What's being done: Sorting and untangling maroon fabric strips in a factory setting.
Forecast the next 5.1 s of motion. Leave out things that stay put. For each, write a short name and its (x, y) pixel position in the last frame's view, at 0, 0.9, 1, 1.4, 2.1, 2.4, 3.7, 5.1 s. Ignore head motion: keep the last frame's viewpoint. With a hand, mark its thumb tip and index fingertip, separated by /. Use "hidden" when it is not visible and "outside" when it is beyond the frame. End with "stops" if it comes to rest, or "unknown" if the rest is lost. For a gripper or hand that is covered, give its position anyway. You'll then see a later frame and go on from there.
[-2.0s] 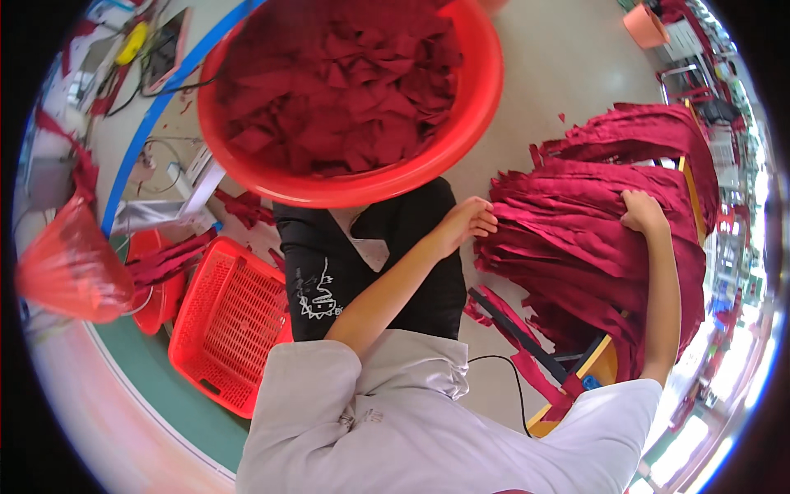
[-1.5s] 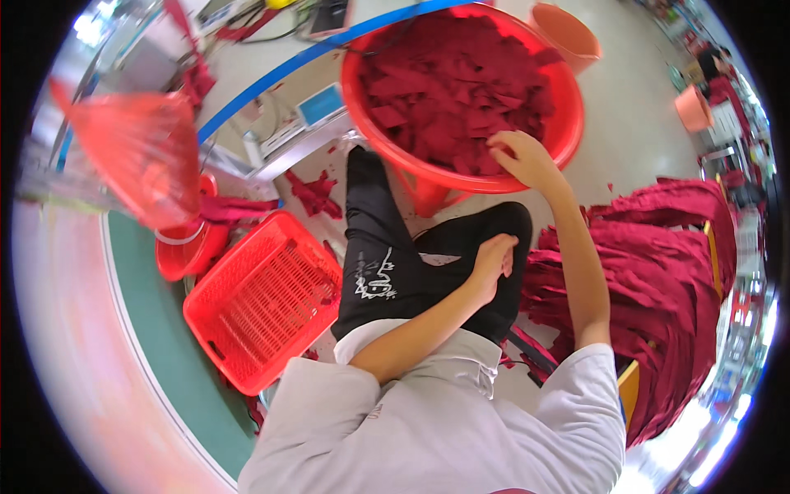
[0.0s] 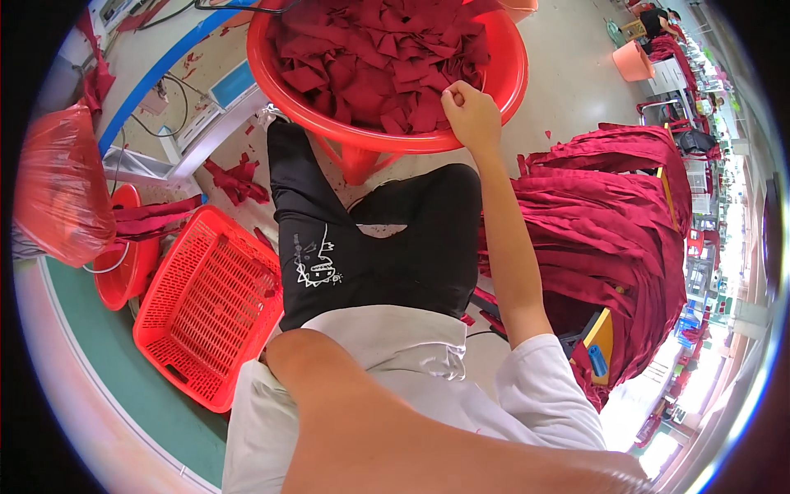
right hand: (447, 92)/(452, 95) (452, 87)/(455, 90) (452, 83)/(454, 87) (434, 97)/(438, 102) (413, 108)/(414, 102) (405, 116)/(406, 111) (443, 67)/(433, 69) (465, 282)/(463, 284)

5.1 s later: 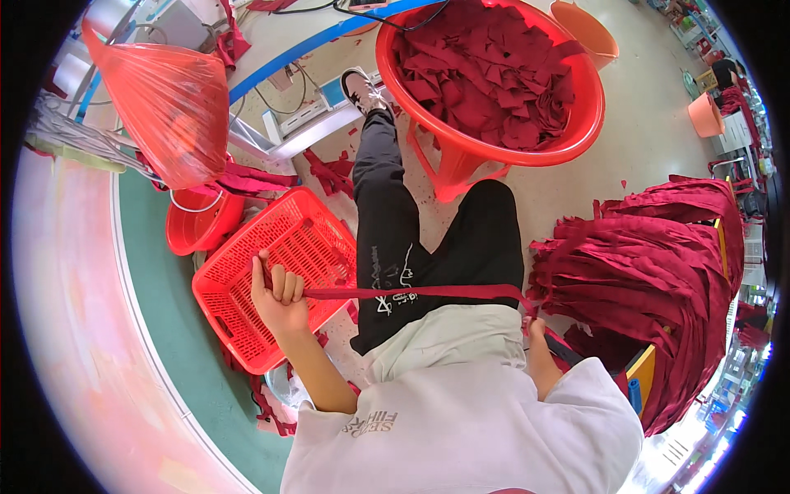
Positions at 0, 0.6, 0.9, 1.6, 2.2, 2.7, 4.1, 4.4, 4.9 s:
bunch of maroon fabric strips: (401, 291) (438, 273) (443, 272) (424, 266) (443, 259) (405, 231) (453, 271) stops
maroon fabric strip: hidden hidden hidden (477, 180) (465, 166) (469, 165) (472, 249) stops
maroon fabric strip: hidden hidden hidden hidden hidden hidden hidden (538, 83) (563, 115)
left hand: (253, 264)/(264, 256) (369, 219)/(382, 221) (388, 228)/(400, 232) (372, 212)/(394, 217) (397, 207)/(423, 208) (397, 205)/(411, 197) (396, 213)/(402, 225) (395, 215)/(403, 227) (395, 210)/(403, 220)
right hand: (523, 317)/(521, 319) (539, 200)/(532, 201) (486, 119)/(482, 94) (527, 364)/(522, 356) (432, 235)/(420, 210) (440, 259)/(449, 264) (550, 120)/(546, 110) (553, 102)/(559, 85) (753, 268)/(754, 241)

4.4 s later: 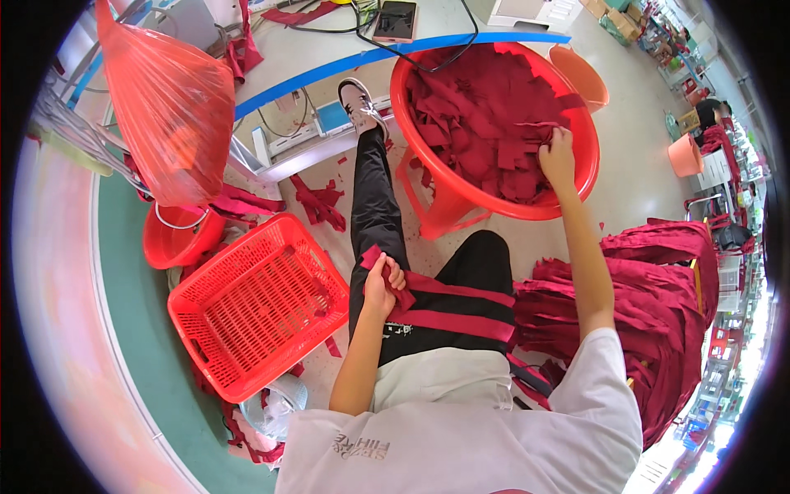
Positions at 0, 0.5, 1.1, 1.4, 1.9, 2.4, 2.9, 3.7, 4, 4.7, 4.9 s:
bunch of maroon fabric strips: (438, 309) (445, 310) (438, 321) (430, 319) (435, 317) (418, 293) (412, 292) (439, 302) stops
maroon fabric strip: (533, 126) (573, 177) (426, 212) (431, 218) (438, 212) (472, 246) (489, 299) hidden hidden hidden hidden
left hand: (383, 253)/(391, 266) (385, 249)/(394, 260) (365, 256)/(400, 257) (389, 256)/(410, 251) (400, 254)/(416, 253) (336, 236)/(346, 263) (287, 229)/(296, 255) (391, 247)/(394, 266) stops
right hand: (547, 146)/(554, 129) (732, 317)/(735, 296) (412, 272)/(401, 263) (411, 272)/(410, 275) (416, 279)/(420, 272) (472, 300)/(474, 290) (508, 367)/(508, 361) (628, 477)/(605, 486) outside (638, 453)/(622, 453) (639, 444)/(620, 448)

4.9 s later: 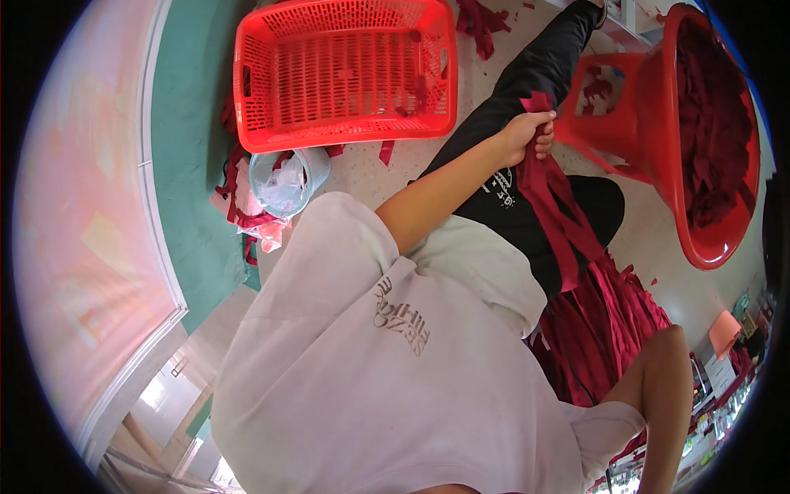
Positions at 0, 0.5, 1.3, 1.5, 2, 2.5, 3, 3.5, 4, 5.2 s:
bunch of maroon fabric strips: (553, 204) (553, 205) (548, 204) (549, 208) (549, 204) (574, 214) (577, 220) (575, 216) (577, 198) (580, 259)
maroon fabric strip: hidden hidden hidden hidden (753, 172) (723, 246) (675, 191) (672, 194) (671, 199) (648, 231)
left hand: (554, 113)/(543, 130) (553, 115)/(542, 132) (539, 110)/(530, 127) (539, 109)/(531, 127) (537, 105)/(532, 123) (566, 96)/(571, 126) (590, 142)/(592, 165) (596, 171)/(602, 180) (586, 156)/(602, 186) (600, 200)/(578, 212)
right hand: outside (596, 490)/(589, 484) (694, 160)/(692, 152) (702, 144)/(715, 139) (751, 186)/(742, 177) (718, 317)/(719, 314) (607, 180)/(600, 163) (592, 183)/(586, 164) (580, 220)/(607, 200) (531, 299)/(532, 293)

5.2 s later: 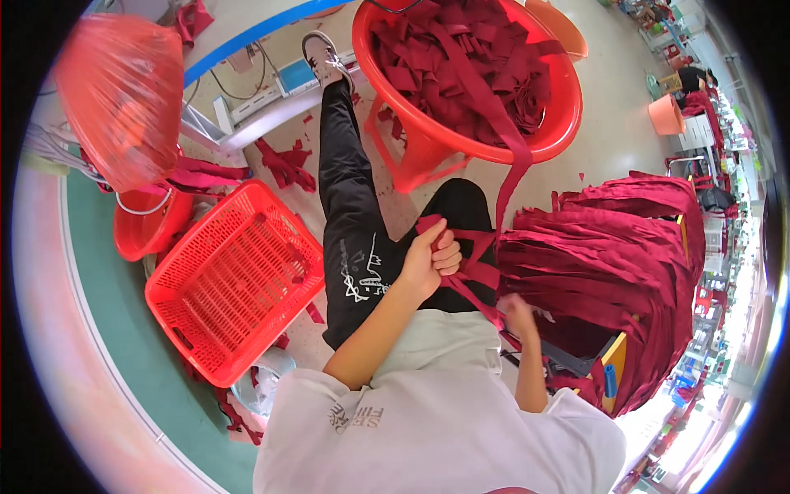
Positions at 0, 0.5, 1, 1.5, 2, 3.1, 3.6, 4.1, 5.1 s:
bunch of maroon fabric strips: (469, 269) (439, 263) (441, 260) (445, 258) (444, 260) (443, 256) (426, 255) (435, 248) (413, 259)
maroon fabric strip: (512, 179) (526, 170) (487, 241) hidden hidden hidden hidden hidden hidden
maroon fabric strip: hidden hidden hidden hidden (512, 73) (387, 183) (483, 191) (459, 189) (460, 183)
left hand: (440, 221)/(433, 248) (390, 216)/(389, 239) (385, 213)/(385, 231) (386, 218)/(388, 236) (392, 217)/(393, 234) (375, 204)/(397, 221) (372, 211)/(394, 221) (366, 217)/(386, 226) (376, 221)/(393, 224)
right hand: (504, 309)/(501, 304) (519, 217)/(508, 223) (527, 259)/(523, 261) (484, 124)/(494, 119) (499, 104)/(513, 90) (454, 198)/(435, 199) (442, 279)/(446, 267) (388, 274)/(391, 264) (423, 256)/(425, 264)

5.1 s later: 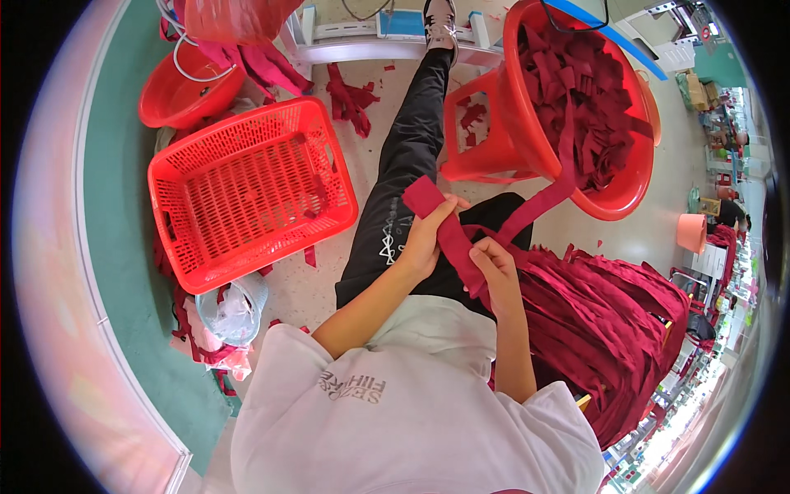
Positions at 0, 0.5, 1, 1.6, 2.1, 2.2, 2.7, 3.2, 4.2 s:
maroon fabric strip: (541, 204) (538, 195) (542, 164) (591, 257) (550, 273) (544, 268) (541, 270) hidden hidden
left hand: (447, 196)/(460, 207) (401, 171)/(399, 189) (411, 179)/(414, 194) (405, 176)/(404, 192) (400, 177)/(400, 194) (399, 175)/(398, 192) (400, 174)/(400, 190) (388, 171)/(386, 186) (403, 173)/(403, 189)
right hand: (473, 251)/(472, 259) (579, 187)/(580, 183) (567, 128)/(565, 122) (567, 315)/(565, 312) (506, 316)/(506, 317) (507, 312)/(506, 312) (565, 273)/(559, 270) (598, 134)/(600, 121) unknown

